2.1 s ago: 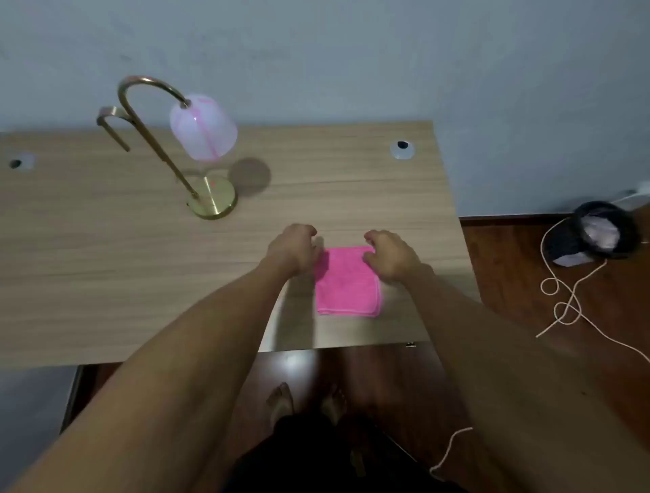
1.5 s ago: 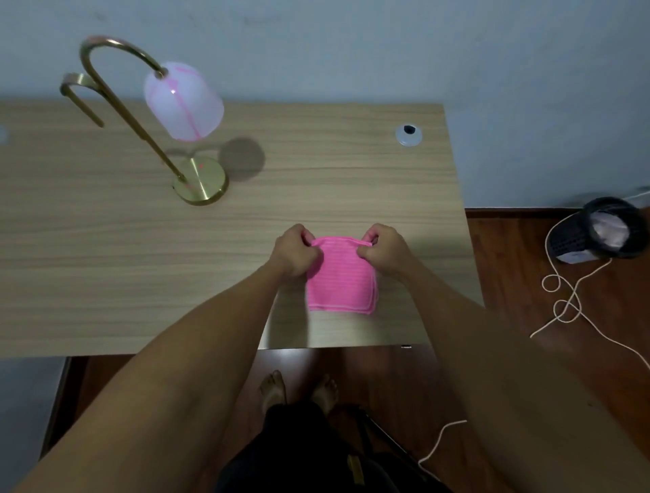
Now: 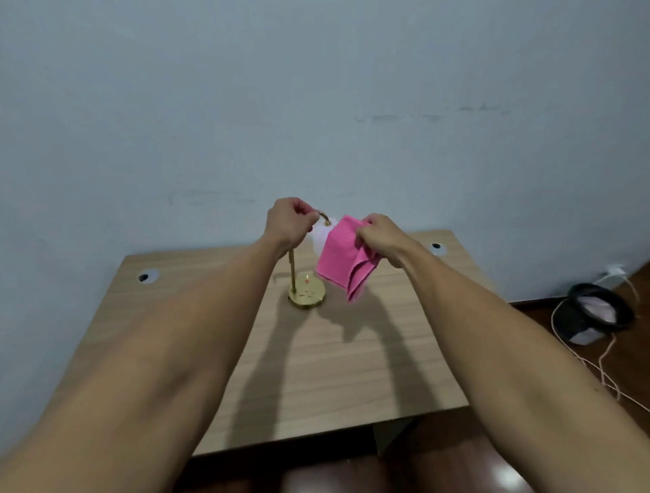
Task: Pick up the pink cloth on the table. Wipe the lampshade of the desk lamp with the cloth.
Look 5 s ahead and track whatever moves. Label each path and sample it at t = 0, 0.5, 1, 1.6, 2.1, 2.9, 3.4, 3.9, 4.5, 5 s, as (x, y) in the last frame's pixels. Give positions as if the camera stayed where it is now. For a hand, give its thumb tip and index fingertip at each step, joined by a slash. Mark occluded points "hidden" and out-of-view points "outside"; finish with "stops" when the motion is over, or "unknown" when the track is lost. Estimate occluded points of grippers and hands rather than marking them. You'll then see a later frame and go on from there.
pink cloth: (347, 256) (355, 218) (340, 213) (329, 207) (324, 212) (332, 234) (328, 229) (324, 225) (329, 237) (325, 275)
left hand: (315, 214)/(314, 217) (298, 215)/(290, 206) (291, 215)/(292, 225) stops
right hand: (366, 244)/(359, 240) (365, 211)/(354, 218) (340, 225)/(332, 224) (335, 220)/(323, 222) (332, 220)/(318, 216) (327, 257)/(330, 231) (325, 252)/(327, 231) (326, 240)/(323, 225) (335, 267)/(325, 245) (342, 265)/(327, 256)

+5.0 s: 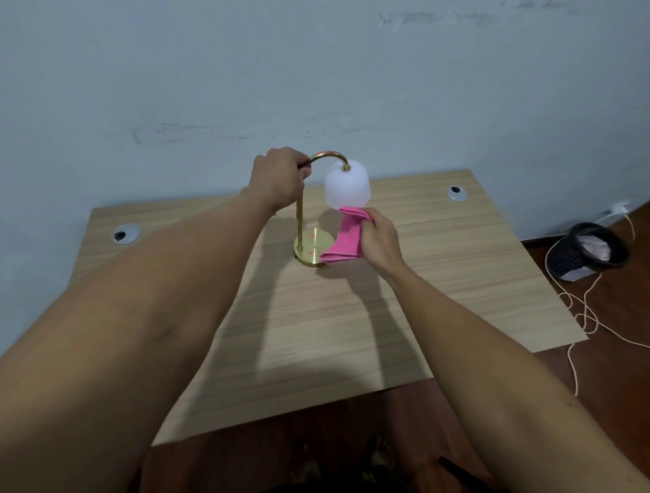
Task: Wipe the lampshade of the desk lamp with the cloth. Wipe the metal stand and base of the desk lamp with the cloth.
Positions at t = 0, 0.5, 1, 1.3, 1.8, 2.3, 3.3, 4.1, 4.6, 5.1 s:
pink cloth: (347, 236) (360, 185) (388, 192) (359, 216) (358, 212) (356, 152) (352, 160) (328, 133) (333, 166) (329, 165)
left hand: (304, 167)/(305, 177) (304, 167)/(305, 176) (304, 166)/(306, 178) (305, 166)/(307, 177) (306, 166)/(309, 175) (304, 166)/(306, 177) (305, 168)/(304, 177) (285, 211)/(271, 203) (280, 204)/(279, 207) (276, 204)/(277, 210)
right hand: (367, 223)/(348, 212) (355, 213)/(366, 182) (375, 209)/(377, 187) (353, 236)/(357, 210) (353, 217)/(355, 198) (364, 167)/(352, 151) (362, 176)/(357, 154) (330, 138)/(318, 127) (315, 176)/(309, 155) (324, 181)/(314, 154)

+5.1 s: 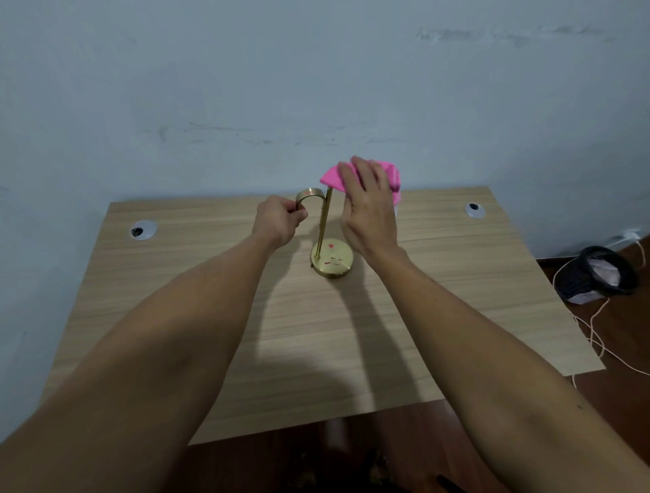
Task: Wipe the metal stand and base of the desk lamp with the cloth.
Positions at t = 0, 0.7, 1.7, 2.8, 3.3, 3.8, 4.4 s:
pink cloth: (362, 178) (364, 181) (333, 190) (350, 274) (374, 273) (349, 225) (347, 252)
left hand: (301, 212)/(301, 218) (301, 212)/(301, 219) (301, 221)/(304, 223) (306, 221)/(305, 223) (328, 232)/(308, 231) (331, 224)/(324, 238) (330, 223)/(324, 235)
right hand: (355, 194)/(348, 167) (355, 210)/(338, 174) (321, 224)/(308, 199) (367, 254)/(355, 255) (381, 255)/(385, 265) (355, 228)/(348, 231) (339, 278)/(331, 258)

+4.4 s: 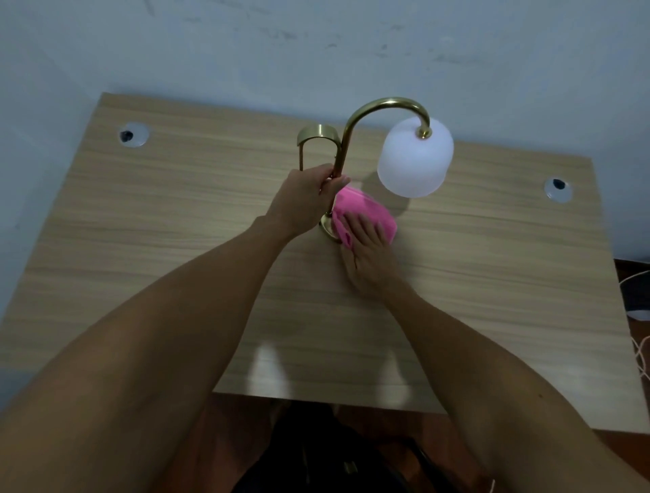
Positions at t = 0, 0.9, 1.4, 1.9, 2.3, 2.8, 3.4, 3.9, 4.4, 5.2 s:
pink cloth: (364, 215) (365, 221) (372, 218) (346, 226) (376, 217) (362, 227) (369, 199) (343, 231) (364, 200) (370, 204)
right hand: (345, 244)/(343, 217) (345, 251)/(345, 223) (352, 241)/(352, 216) (319, 252)/(319, 229) (355, 238)/(355, 214) (339, 253)/(343, 228) (356, 215)/(354, 194) (317, 254)/(317, 229) (352, 215)/(340, 196) (362, 222)/(349, 210)

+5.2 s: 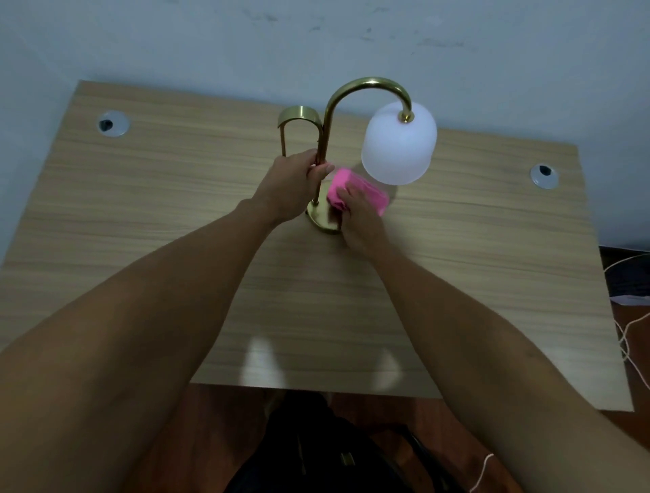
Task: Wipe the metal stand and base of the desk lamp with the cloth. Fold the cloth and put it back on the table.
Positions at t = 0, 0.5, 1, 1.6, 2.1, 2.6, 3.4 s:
pink cloth: (357, 192) (331, 221) (354, 242) (352, 273) (400, 275) (466, 296) (473, 319)
left hand: (328, 162)/(324, 172) (328, 162)/(325, 175) (328, 175)/(320, 177) (314, 264)/(310, 270) (369, 265)/(362, 242) (451, 304)/(442, 267) (458, 334)/(449, 289)
right hand: (350, 211)/(336, 199) (301, 258)/(316, 239) (363, 245)/(352, 238) (371, 266)/(364, 252) (430, 275)/(427, 256) (504, 282)/(499, 279) (509, 306)/(512, 304)

